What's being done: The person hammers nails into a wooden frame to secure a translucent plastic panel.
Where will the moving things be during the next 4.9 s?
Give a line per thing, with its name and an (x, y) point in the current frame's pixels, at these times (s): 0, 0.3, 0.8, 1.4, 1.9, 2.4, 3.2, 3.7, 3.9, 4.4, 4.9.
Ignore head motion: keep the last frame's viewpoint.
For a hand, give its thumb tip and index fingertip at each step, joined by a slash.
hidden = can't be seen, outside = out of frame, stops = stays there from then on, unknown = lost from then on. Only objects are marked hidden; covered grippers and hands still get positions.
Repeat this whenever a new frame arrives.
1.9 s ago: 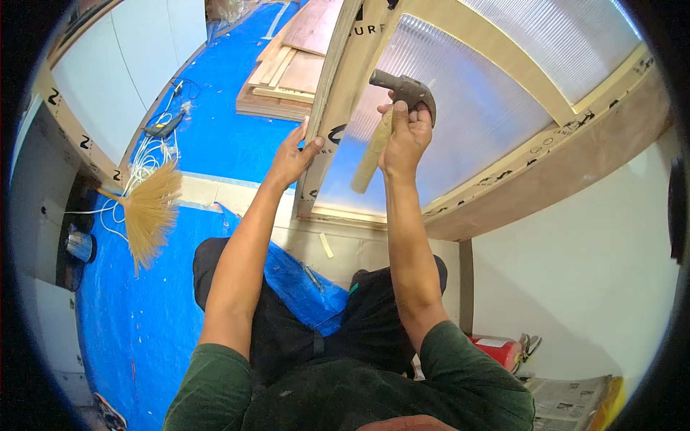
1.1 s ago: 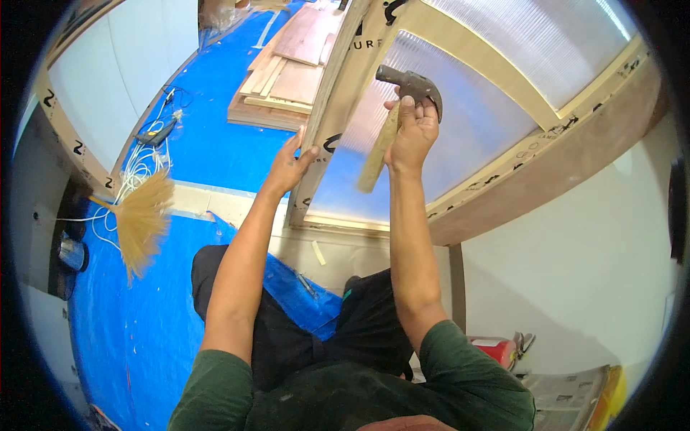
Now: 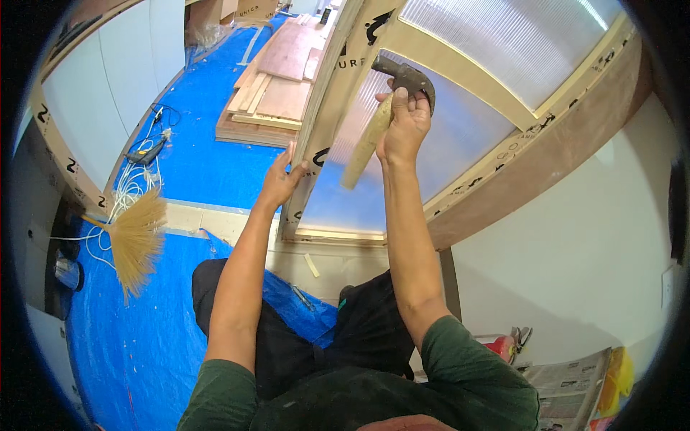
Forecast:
claw hammer with wooden handle: (385, 112) (386, 109) (382, 108) (384, 110) (383, 117) (364, 132) (329, 84) (323, 93) (316, 95) (321, 88) (331, 90)
left hand: (309, 165)/(294, 145) (309, 165)/(294, 144) (309, 166)/(295, 143) (309, 165)/(295, 145) (309, 164)/(296, 145) (291, 157)/(291, 153) (257, 101)/(289, 60) (252, 122)/(278, 80) (253, 124)/(277, 84) (252, 112)/(279, 73) (261, 111)/(289, 73)
right hand: (400, 89)/(405, 80) (403, 85)/(406, 76) (402, 83)/(406, 74) (403, 84)/(404, 75) (398, 90)/(400, 81) (399, 110)/(389, 101) (364, 89)/(348, 84) (376, 120)/(366, 117) (367, 113)/(354, 110) (367, 103)/(352, 104) (374, 105)/(359, 105)

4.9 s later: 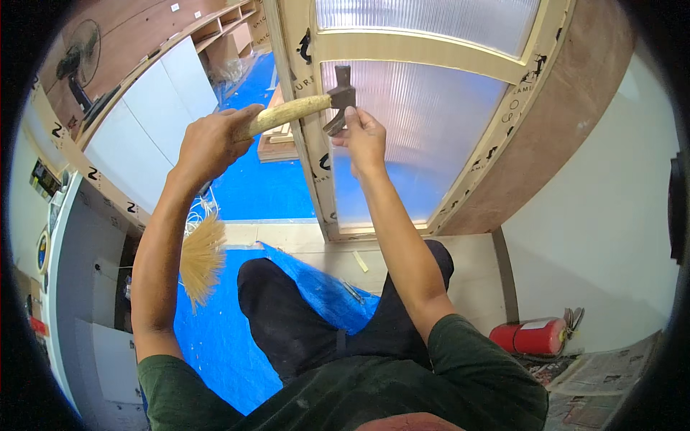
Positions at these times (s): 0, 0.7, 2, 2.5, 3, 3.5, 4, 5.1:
claw hammer with wooden handle: (301, 108) (318, 101) (343, 98) (340, 99) (345, 100) (353, 101) (365, 99) (389, 100)
left hand: (247, 143)/(258, 109) (263, 135)/(277, 103) (285, 125)/(304, 96) (287, 127)/(303, 98) (287, 127)/(304, 97) (298, 128)/(314, 96) (309, 129)/(325, 99) (329, 124)/(347, 93)
right hand: (349, 106)/(339, 110) (367, 107)/(357, 111) (388, 105)/(378, 107) (397, 111)/(396, 109) (443, 70)/(451, 38) (442, 67)/(449, 40) (443, 67)/(449, 41) (459, 70)/(464, 43)

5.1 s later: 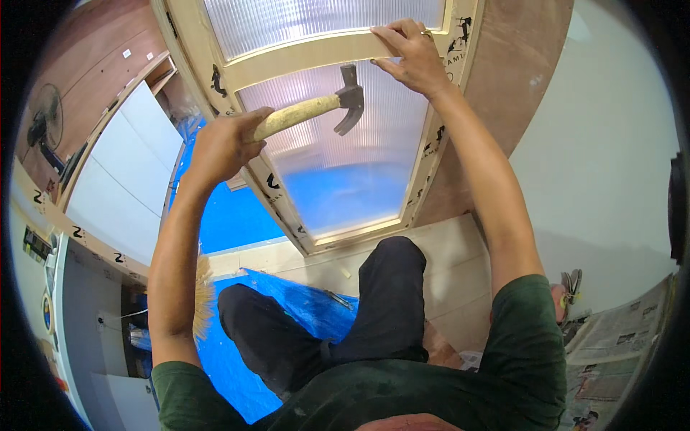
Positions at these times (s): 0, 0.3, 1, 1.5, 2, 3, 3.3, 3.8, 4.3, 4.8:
claw hammer with wooden handle: (308, 109) (312, 106) (324, 111) (334, 106) (346, 100) (368, 98) (375, 99) (380, 92) (385, 97) (375, 95)
left hand: (256, 147)/(267, 114) (262, 145)/(273, 110) (273, 142)/(284, 108) (285, 140)/(296, 107) (295, 135)/(307, 102) (320, 128)/(330, 97) (328, 126)/(339, 95) (332, 120)/(344, 89) (332, 121)/(346, 90) (322, 121)/(335, 89)
right hand: (377, 59)/(374, 30) (377, 58)/(374, 30) (385, 56)/(376, 30) (404, 56)/(402, 28) (402, 56)/(403, 29) (426, 56)/(420, 28) (426, 57)/(421, 29) (428, 55)/(419, 29) (433, 53)/(420, 28) (434, 54)/(422, 30)

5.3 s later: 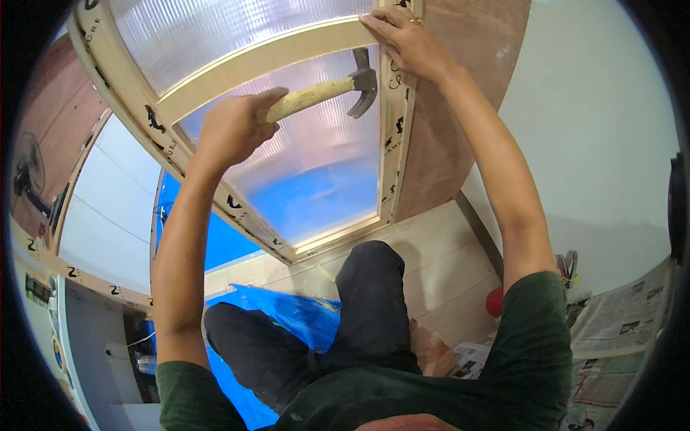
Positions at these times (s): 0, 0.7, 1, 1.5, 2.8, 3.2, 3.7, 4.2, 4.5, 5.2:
claw hammer with wooden handle: (322, 92) (336, 91) (336, 93) (339, 87) (377, 104) (380, 97) (377, 100) (379, 114) (379, 119) (379, 133)
left hand: (269, 132)/(282, 94) (288, 125)/(299, 90) (291, 128)/(300, 94) (290, 123)/(300, 89) (393, 118)/(401, 126) (396, 107)/(405, 118) (394, 113)/(402, 125) (395, 125)/(404, 136) (395, 129)/(404, 140) (390, 144)/(402, 153)
right hand: (381, 38)/(361, 16) (391, 34)/(362, 18) (393, 34)/(363, 18) (394, 32)/(364, 18) (398, 38)/(376, 16) (397, 36)/(376, 14) (393, 37)/(376, 14) (382, 47)/(374, 14) stops

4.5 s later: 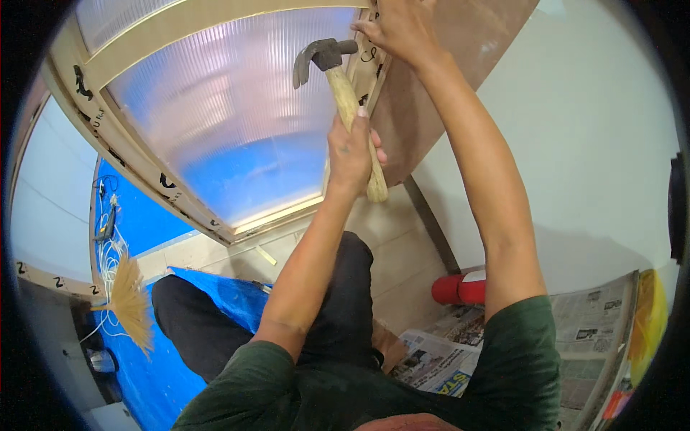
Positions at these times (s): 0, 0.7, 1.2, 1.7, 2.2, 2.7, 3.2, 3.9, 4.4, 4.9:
claw hammer with wooden handle: (344, 93) (341, 109) (338, 116) (336, 128) (334, 131) (333, 138) (333, 144) (333, 153) (331, 160) (328, 164)
left hand: (362, 106)/(369, 120) (353, 122)/(364, 134) (350, 130)/(361, 141) (347, 140)/(358, 152) (347, 143)/(357, 155) (348, 148)/(356, 160) (346, 153)/(354, 165) (345, 160)/(355, 172) (343, 167)/(354, 178) (342, 170)/(353, 182)
right hand: (363, 18)/outside (365, 16)/outside (360, 20)/outside (361, 23)/outside (357, 79)/(342, 68) (358, 90)/(355, 87) (354, 101)/(352, 100) (352, 106)/(350, 106) (347, 121)/(345, 120) (345, 124)/(344, 122)

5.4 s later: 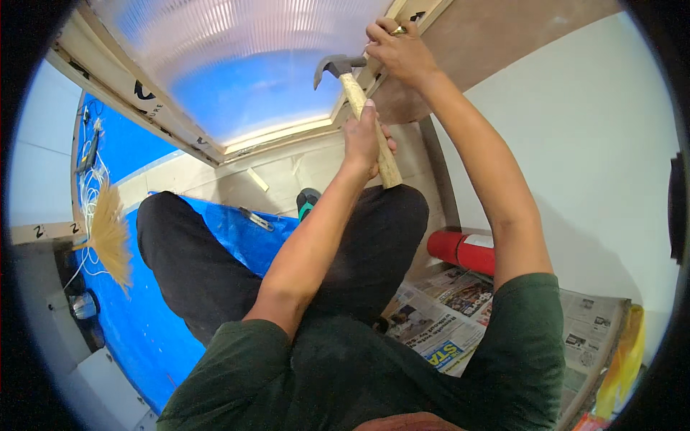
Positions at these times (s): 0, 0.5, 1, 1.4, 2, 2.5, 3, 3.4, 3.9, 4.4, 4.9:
claw hammer with wooden handle: (355, 94) (348, 102) (348, 104) (354, 98) (347, 111) (342, 117) (339, 122) (337, 126) (335, 129) (335, 133) (333, 136)
left hand: (368, 101)/(376, 116) (363, 109)/(371, 123) (361, 109)/(371, 122) (366, 105)/(374, 118) (357, 116)/(366, 128) (351, 118)/(361, 130) (347, 122)/(359, 133) (344, 124)/(355, 136) (343, 128)/(355, 138) (341, 131)/(352, 141) (339, 133)/(350, 142)
right hand: (379, 53)/(376, 52) (377, 61)/(370, 59) (374, 70)/(366, 66) (377, 67)/(365, 62) (370, 77)/(361, 69) (364, 89)/(358, 80) (355, 99)/(353, 89) (353, 102)/(350, 92) (352, 112)/(346, 98) (352, 117)/(344, 104) (347, 118)/(344, 108)

